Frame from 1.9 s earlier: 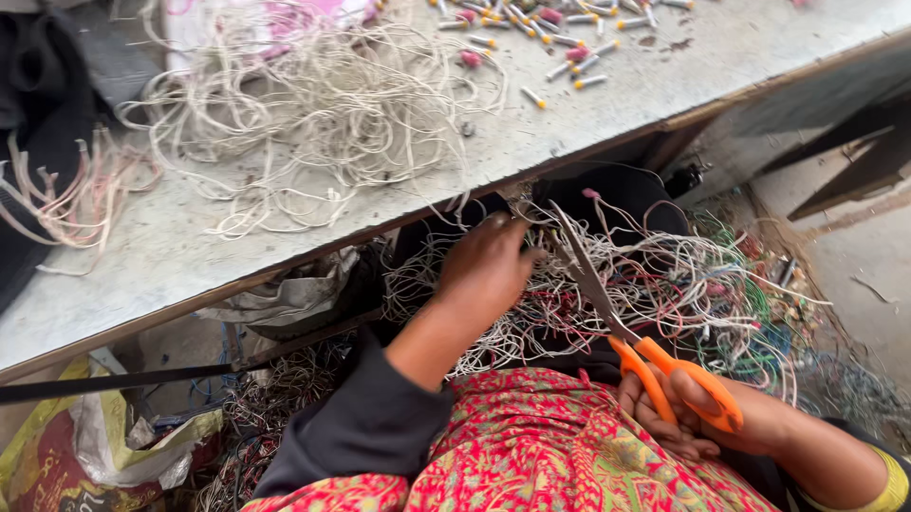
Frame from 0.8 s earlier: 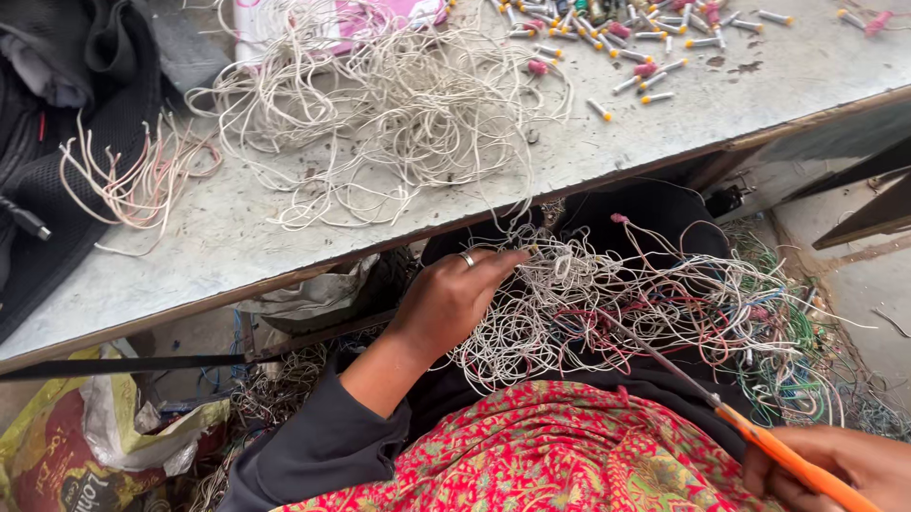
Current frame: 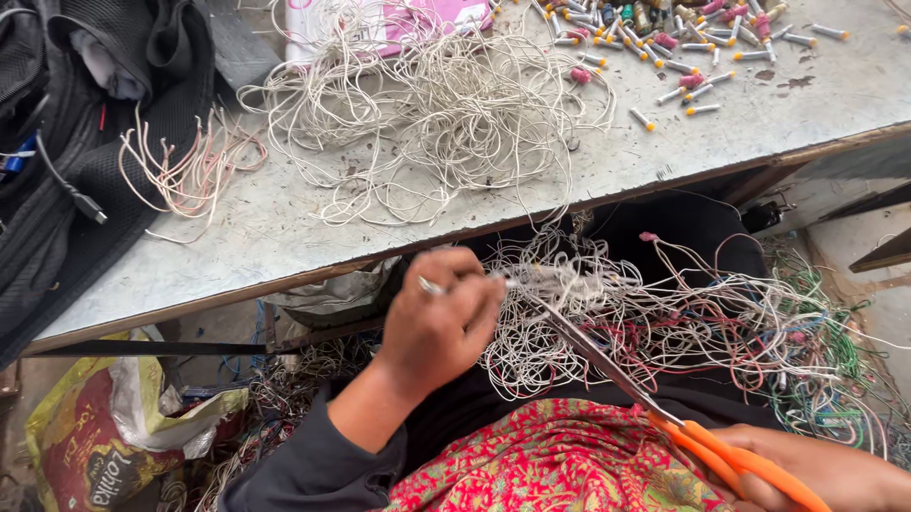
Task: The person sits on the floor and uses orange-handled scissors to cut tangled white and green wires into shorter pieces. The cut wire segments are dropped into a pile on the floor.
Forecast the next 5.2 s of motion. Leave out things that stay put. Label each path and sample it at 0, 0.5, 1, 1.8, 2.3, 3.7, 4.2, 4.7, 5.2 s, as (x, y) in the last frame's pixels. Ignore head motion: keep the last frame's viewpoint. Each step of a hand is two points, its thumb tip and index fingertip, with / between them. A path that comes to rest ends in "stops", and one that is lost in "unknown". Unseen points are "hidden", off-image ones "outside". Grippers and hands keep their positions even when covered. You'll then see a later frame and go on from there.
orange-handled scissors: (665, 418) (652, 410) (687, 415) (654, 405) (690, 405) (645, 399) (648, 401) (641, 406) (638, 403)
small silver tube with yellow tip: (510, 283) (519, 296) (524, 294) (562, 326) (526, 295) (572, 343) (575, 336) (576, 342) (587, 347)
left hand: (498, 292)/(488, 288) (507, 305)/(507, 293) (512, 303)/(510, 294) (556, 341)/(549, 328) (519, 306)/(513, 296) (576, 361)/(564, 355) (571, 347)/(558, 339) (575, 359)/(567, 345) (579, 361)/(573, 349)
right hand: (732, 505)/(696, 454) (716, 456)/(687, 467) (741, 484)/(739, 494) (739, 459)/(666, 419) (766, 492)/(751, 491) (690, 467)/(674, 466) (739, 462)/(668, 460) (742, 467)/(660, 470) (688, 483)/(690, 474)

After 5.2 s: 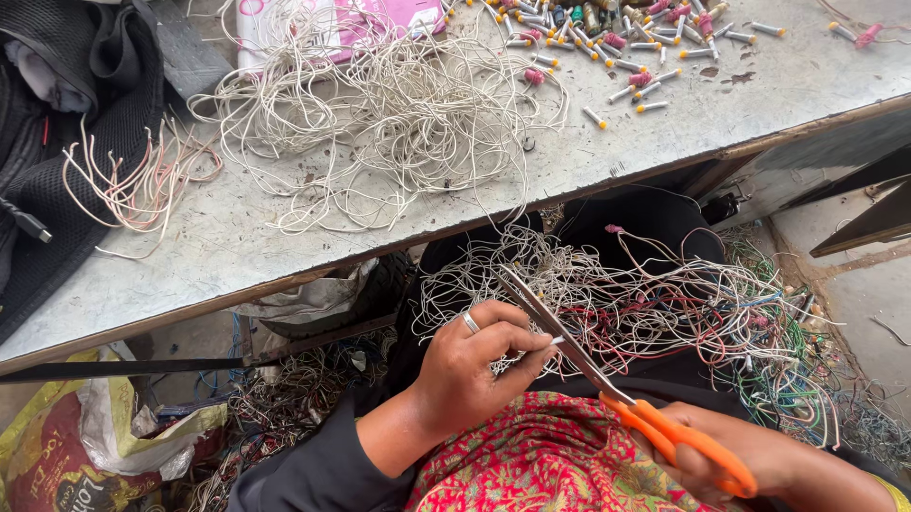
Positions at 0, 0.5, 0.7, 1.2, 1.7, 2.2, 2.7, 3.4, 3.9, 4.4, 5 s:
orange-handled scissors: (615, 395) (628, 396) (656, 382) (638, 402) (654, 387) (671, 410) (647, 387) (627, 389) (630, 394) (656, 358) (654, 349)
tangle of white and red wires: (594, 306) (594, 306) (594, 306) (594, 306) (596, 308) (594, 316) (576, 328) (585, 323) (594, 319) (587, 324) (596, 303)
small silver tube with yellow tip: (555, 341) (565, 304) hidden hidden hidden hidden hidden hidden hidden hidden hidden
small silver tube with yellow tip: hidden hidden hidden hidden hidden (544, 299) (489, 273) (550, 324) (575, 344) (569, 270) hidden
left hand: (548, 355)/(542, 344) (544, 312)/(540, 299) (552, 177)/(512, 109) (500, 285)/(515, 266) (526, 291)/(521, 278) (547, 309)/(527, 298) (475, 283)/(477, 268) (542, 343)/(531, 334) (568, 366)/(559, 354) (559, 294)/(555, 276) (513, 282)/(537, 268)
right hand: (663, 471)/(667, 462) (680, 453)/(671, 465) (679, 467)/(680, 449) (675, 460)/(653, 435) (692, 437)/(657, 432) (733, 465)/(679, 449) (740, 430)/(667, 421) (712, 442)/(642, 413) (692, 465)/(622, 417) (704, 429)/(679, 440) (689, 401)/(679, 436)

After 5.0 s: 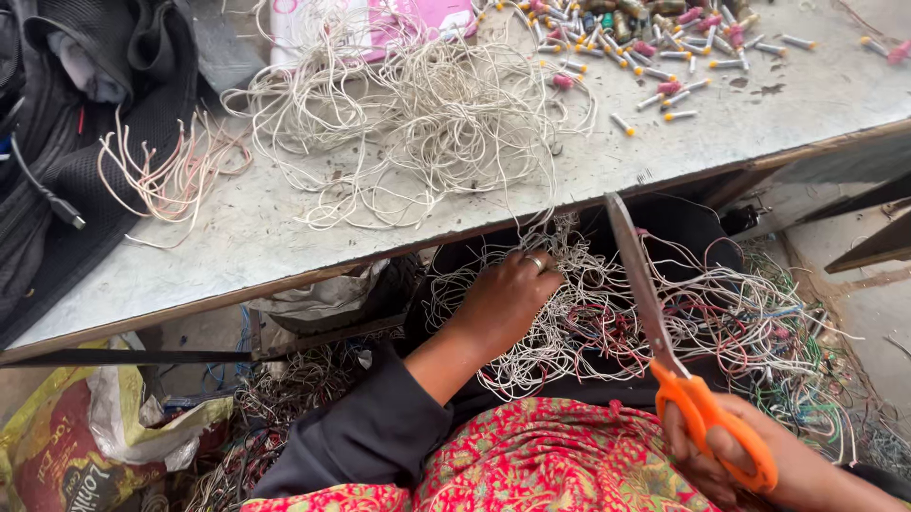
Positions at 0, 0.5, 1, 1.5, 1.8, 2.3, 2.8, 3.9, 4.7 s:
orange-handled scissors: (669, 366) (643, 390) (648, 404) (656, 404) (652, 400) (656, 398) (653, 406) (651, 405) (644, 404)
small silver tube with yellow tip: hidden (549, 280) (523, 285) (580, 328) (596, 340) (599, 337) (589, 340) (592, 344) (593, 348)
left hand: (527, 291)/(552, 278) (536, 271)/(534, 263) (519, 289)/(511, 283) (575, 347)/(570, 340) (579, 358)/(581, 346) (586, 359)/(586, 346) (579, 357)/(572, 349) (587, 363)/(571, 356) (586, 367)/(580, 359)
right hand: (704, 421)/(690, 455) (685, 446)/(649, 446) (729, 444)/(668, 439) (745, 466)/(660, 431) (740, 461)/(673, 461) (718, 468)/(656, 446) (691, 485)/(651, 442) (675, 483)/(636, 428) (665, 468)/(675, 474)

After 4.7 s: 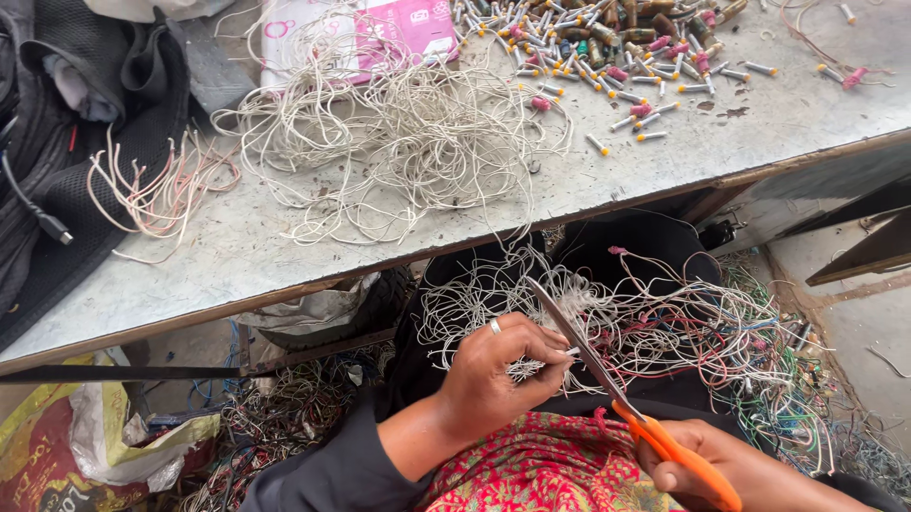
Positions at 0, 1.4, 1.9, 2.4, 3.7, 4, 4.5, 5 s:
orange-handled scissors: (626, 408) (644, 370) (626, 381) (617, 395) (594, 389) (596, 391) (612, 400) (610, 392)
small silver tube with yellow tip: hidden hidden hidden hidden (484, 295) (483, 293) (499, 301) (542, 337)
left hand: (566, 370)/(560, 361) (532, 310)/(535, 288) (564, 331)/(565, 305) (498, 314)/(498, 301) (477, 301)/(472, 294) (476, 291)/(473, 285) (497, 309)/(488, 307) (539, 353)/(530, 344)
right hand: (647, 470)/(657, 477) (656, 427)/(665, 449) (637, 448)/(644, 448) (635, 467)/(631, 448) (610, 446)/(598, 437) (628, 456)/(620, 441) (677, 454)/(644, 421) (668, 447)/(630, 413)

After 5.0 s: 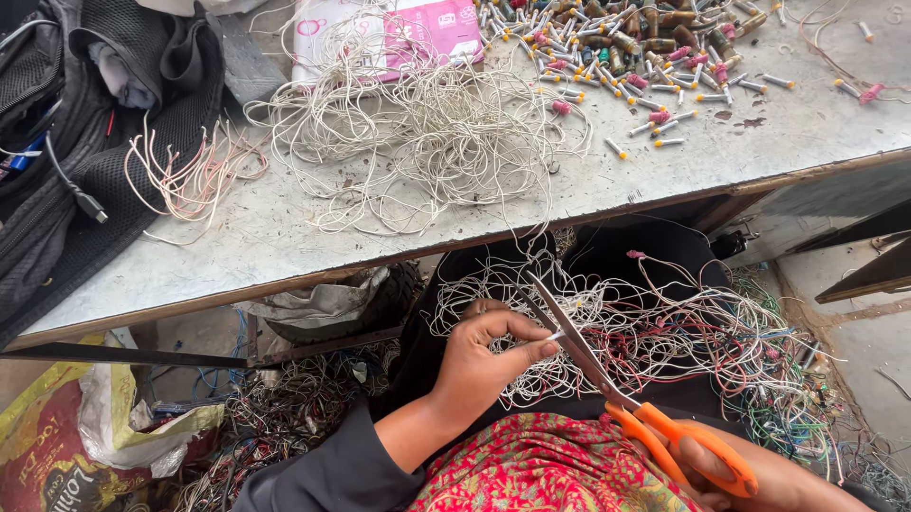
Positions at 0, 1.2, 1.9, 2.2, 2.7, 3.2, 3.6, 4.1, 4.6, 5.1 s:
orange-handled scissors: (618, 398) (651, 429) (656, 404) (656, 397) (675, 419) (641, 407) (637, 404) (666, 384) (662, 387) (638, 397)
small silver tube with yellow tip: (554, 337) (641, 228) hidden hidden hidden hidden hidden hidden hidden hidden
small silver tube with yellow tip: hidden hidden hidden (537, 286) (529, 290) (569, 330) (582, 345) (601, 351) hidden hidden
left hand: (551, 353)/(542, 344) (590, 261)/(632, 233) (532, 300)/(533, 297) (533, 292)/(529, 287) (520, 300)/(512, 293) (564, 345)/(554, 336) (577, 365)/(566, 354) (587, 351)/(587, 339) (525, 331)/(519, 281) (498, 305)/(520, 289)
right hand: (675, 454)/(636, 421) (697, 495)/(664, 489) (696, 455)/(692, 467) (688, 442)/(685, 454) (762, 455)/(679, 447) (723, 453)/(654, 441) (704, 451)/(645, 436) (710, 440)/(677, 425) (698, 445)/(700, 449) (663, 440)/(670, 450)

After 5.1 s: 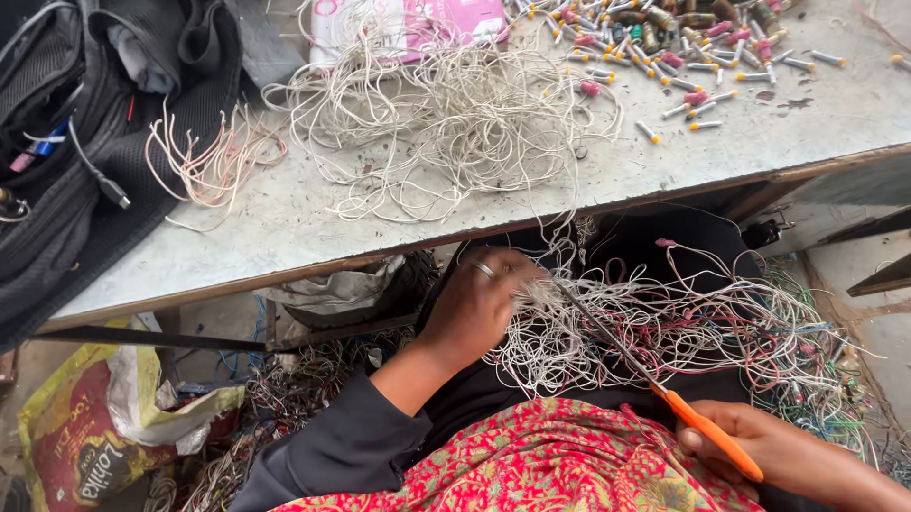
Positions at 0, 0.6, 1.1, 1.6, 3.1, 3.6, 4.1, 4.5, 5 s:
orange-handled scissors: (659, 390) (655, 390) (652, 385) (651, 387) (652, 402) (638, 393) (639, 394) stops
small silver tube with yellow tip: hidden hidden hidden hidden (539, 291) (570, 330) (576, 332) (580, 336) (577, 341)
left hand: (516, 295)/(540, 278) (527, 304)/(520, 295) (519, 289)/(524, 279) (515, 291)/(523, 276) (535, 293)/(524, 295) (571, 336)/(555, 336) (575, 344)/(562, 339) (577, 348)/(567, 345) (572, 348)/(560, 345)
right hand: (685, 434)/(692, 444) (674, 433)/(677, 440) (672, 429)/(676, 439) (670, 432)/(677, 445) (703, 454)/(674, 439) (686, 435)/(661, 424) (687, 440)/(660, 422) (690, 437)/(661, 418) (670, 445)/(659, 460)

